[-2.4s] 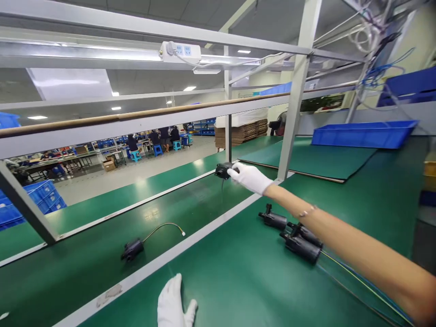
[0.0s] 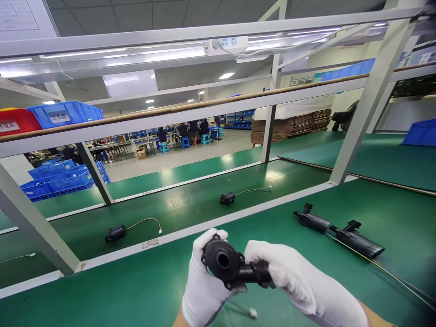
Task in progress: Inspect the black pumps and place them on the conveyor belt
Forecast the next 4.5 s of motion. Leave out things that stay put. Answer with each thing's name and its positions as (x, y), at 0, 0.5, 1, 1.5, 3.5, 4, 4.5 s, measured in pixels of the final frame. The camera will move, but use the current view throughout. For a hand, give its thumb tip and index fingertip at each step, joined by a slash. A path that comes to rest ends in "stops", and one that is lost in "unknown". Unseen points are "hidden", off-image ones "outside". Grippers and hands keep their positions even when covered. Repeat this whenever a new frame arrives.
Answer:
black pump with wire: (227, 263) (227, 261) (223, 257) (221, 254) (262, 179) (258, 186) (258, 186)
black pump with wire: (313, 221) (313, 221) (313, 221) (313, 221) (313, 221) (311, 221) (235, 238)
left hand: (250, 287)/(215, 234) (239, 282)/(213, 234) (242, 281)/(214, 234) (236, 279)/(212, 234) unknown
right hand: (269, 269)/(258, 280) (264, 267)/(249, 281) (259, 259)/(249, 281) (253, 253)/(248, 274) (258, 181)/(260, 179) (295, 202)/(299, 203) (230, 209)/(235, 215)

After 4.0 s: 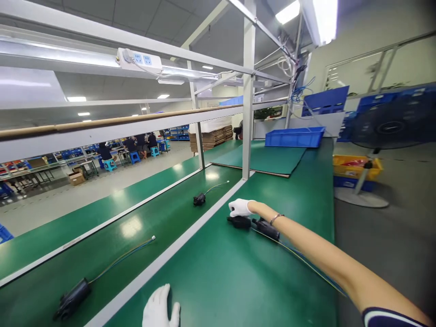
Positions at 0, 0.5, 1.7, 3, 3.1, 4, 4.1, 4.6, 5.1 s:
black pump with wire: (240, 222) (179, 294) outside outside outside outside outside outside outside
left hand: (174, 300)/(171, 286) (158, 290)/(186, 273) outside outside outside outside/(161, 323) outside/(162, 320) outside/(161, 318) outside/(122, 316)
right hand: (226, 209)/(229, 209) (161, 265)/(171, 266) outside outside outside outside outside outside outside

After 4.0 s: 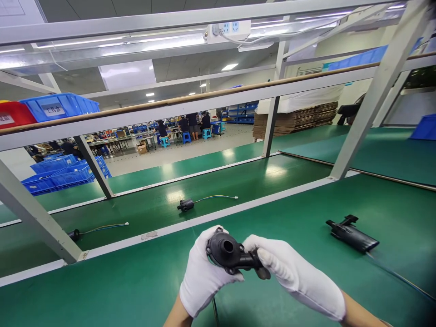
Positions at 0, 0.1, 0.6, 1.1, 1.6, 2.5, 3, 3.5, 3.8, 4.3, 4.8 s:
black pump with wire: (228, 252) (229, 251) (229, 249) (254, 254) (275, 172) (258, 181) stops
black pump with wire: (354, 236) (354, 236) (354, 236) (354, 236) (354, 236) (354, 236) (280, 228) (221, 246) (227, 253) (232, 255) (227, 250)
left hand: (241, 278)/(221, 232) (240, 279)/(222, 232) (239, 275)/(221, 230) (190, 231)/(193, 223) (206, 238)/(196, 223) unknown
right hand: (255, 250)/(251, 268) (256, 249)/(251, 267) (254, 252)/(251, 265) (272, 244)/(254, 251) (283, 166)/(280, 174) (324, 198)/(330, 198) (275, 214)/(282, 217) (245, 222)/(244, 234) (257, 238)/(259, 256) (275, 259)/(253, 274) (262, 251)/(249, 267)

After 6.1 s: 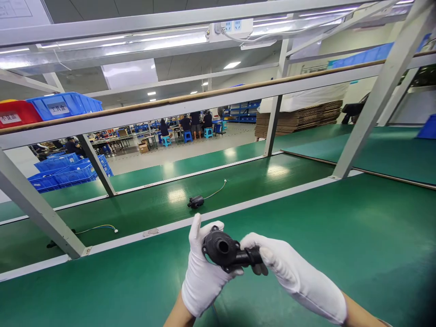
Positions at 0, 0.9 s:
right hand: (261, 249)/(246, 264) (250, 249)/(243, 264)

